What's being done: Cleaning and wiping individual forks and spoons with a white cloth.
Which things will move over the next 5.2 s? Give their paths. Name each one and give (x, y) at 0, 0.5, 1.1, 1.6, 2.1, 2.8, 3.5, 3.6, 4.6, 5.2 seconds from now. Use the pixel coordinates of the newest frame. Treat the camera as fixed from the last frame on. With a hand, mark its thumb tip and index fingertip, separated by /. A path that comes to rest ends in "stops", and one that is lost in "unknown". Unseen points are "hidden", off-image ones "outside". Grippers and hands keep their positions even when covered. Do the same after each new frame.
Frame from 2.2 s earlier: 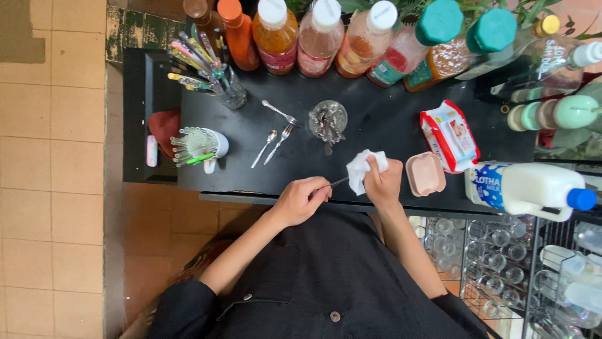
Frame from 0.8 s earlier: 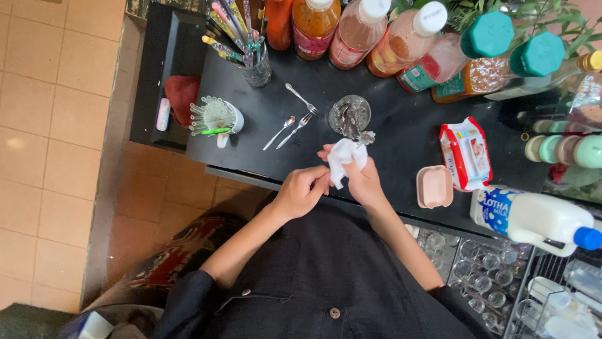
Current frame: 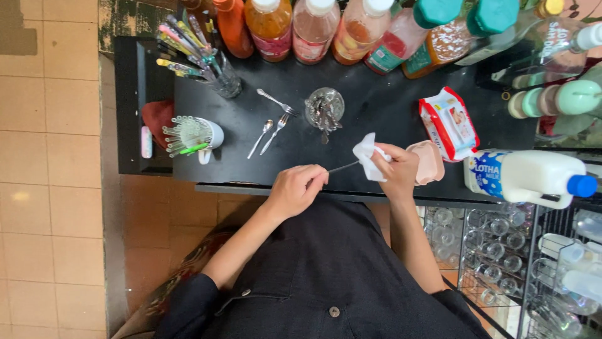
white cloth wipe: (370, 155) (394, 144) (381, 141) (339, 153) (377, 145) (394, 156) (373, 131) (359, 136) (375, 133) (399, 147)
metal spoon with flower-shaped bowl: (344, 167) (365, 143) (349, 172) (307, 170) (269, 152) stops
metal spoon with square bowl: hidden hidden hidden hidden hidden hidden (336, 144) (330, 150) (350, 165) (386, 175)
left hand: (325, 174)/(322, 180) (347, 163)/(351, 170) (339, 180)/(338, 186) (293, 179)/(293, 186) (257, 163)/(257, 167) (329, 124)/(322, 134) (315, 163)/(323, 174) (313, 170)/(319, 179) (339, 175)/(338, 181) (384, 182)/(383, 188)
right hand: (372, 151)/(371, 145) (395, 145)/(382, 134) (371, 142)/(365, 138) (334, 145)/(336, 138) (380, 142)/(389, 137) (396, 156)/(397, 148) (388, 135)/(374, 111) (394, 136)/(363, 111) (379, 146)/(377, 138) (390, 153)/(388, 143)

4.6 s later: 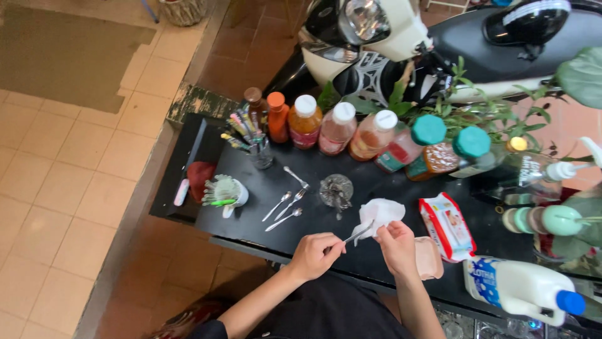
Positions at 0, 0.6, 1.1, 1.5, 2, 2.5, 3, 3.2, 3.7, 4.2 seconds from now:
white cloth wipe: (379, 216) (400, 230) (371, 223) (342, 215) (348, 220) (397, 241) (387, 234) (368, 220) (343, 216) (376, 230)
metal spoon with square bowl: (354, 236) (386, 252) (350, 239) (320, 228) (328, 230) (379, 247) (367, 248) (352, 244) (327, 237) (355, 244)
left hand: (343, 243)/(342, 249) (384, 258)/(382, 265) (343, 245)/(343, 251) (309, 237)/(310, 242) (319, 238)/(319, 243) (372, 255)/(371, 259) (357, 257)/(356, 262) (340, 256)/(339, 261) (315, 244)/(316, 249) (346, 251)/(347, 256)
right hand: (382, 227)/(381, 220) (392, 234)/(390, 225) (363, 228)/(362, 218) (336, 218)/(334, 215) (344, 226)/(345, 216) (389, 242)/(392, 229) (381, 238)/(380, 231) (366, 231)/(363, 226) (348, 227)/(340, 222) (375, 236)/(373, 229)

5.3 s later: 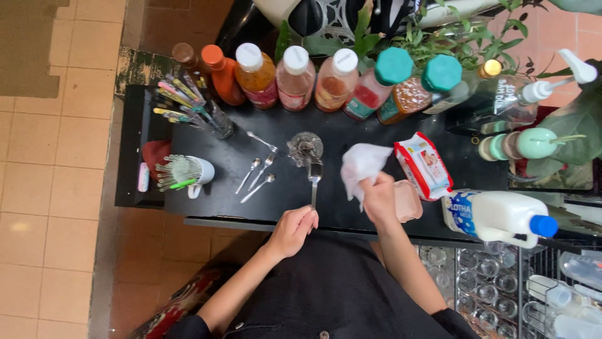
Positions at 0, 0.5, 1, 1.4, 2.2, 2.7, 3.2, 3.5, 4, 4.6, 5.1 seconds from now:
white cloth wipe: (362, 166) (312, 169) (324, 170) (359, 181) (353, 168) (306, 174) (315, 171) (360, 180) (360, 184) (366, 175) (363, 167)
metal spoon with square bowl: (314, 187) (293, 200) (310, 194) (344, 207) (327, 199) (287, 200) (297, 205) (326, 204) (350, 212) (308, 201) (260, 189)
left hand: (314, 213)/(312, 226) (280, 213)/(275, 222) (296, 211)/(291, 224) (338, 218)/(328, 227) (315, 211)/(305, 218) (274, 209)/(270, 218) (290, 210)/(283, 215) (313, 215)/(305, 220) (348, 219)/(339, 224) (296, 220)/(294, 228) (261, 200)/(249, 207)
right hand: (361, 173)/(355, 169) (304, 186)/(303, 179) (338, 182)/(322, 175) (359, 189)/(357, 186) (353, 173)/(349, 173) (307, 180)/(300, 177) (311, 185)/(306, 184) (344, 183)/(349, 179) (362, 195)/(355, 194) (356, 181)/(355, 175) (360, 179)/(359, 170)

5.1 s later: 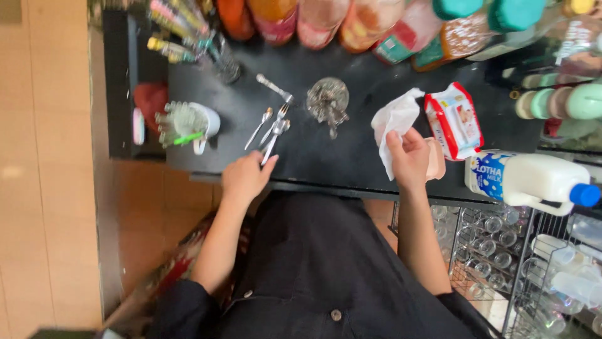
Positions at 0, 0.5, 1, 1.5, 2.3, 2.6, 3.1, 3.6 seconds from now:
white cloth wipe: (393, 121) (401, 138) (400, 134) (350, 121) (341, 126) (352, 138) (396, 134) (541, 112)
small metal fork: hidden hidden (322, 90) (346, 160) (324, 165) (338, 165) (359, 162) (348, 162)
left hand: (274, 158)/(260, 165) (323, 103)/(310, 113) (306, 105)/(308, 124) (341, 169)/(332, 180) (320, 177)/(312, 185) (335, 176)/(330, 185) (354, 174)/(347, 178) (312, 171)/(310, 163)
right hand: (389, 134)/(387, 124) (404, 149)/(398, 140) (406, 140)/(395, 135) (358, 134)/(346, 134) (341, 142)/(335, 143) (355, 147)/(354, 143) (396, 142)/(393, 132) (569, 144)/(540, 105)

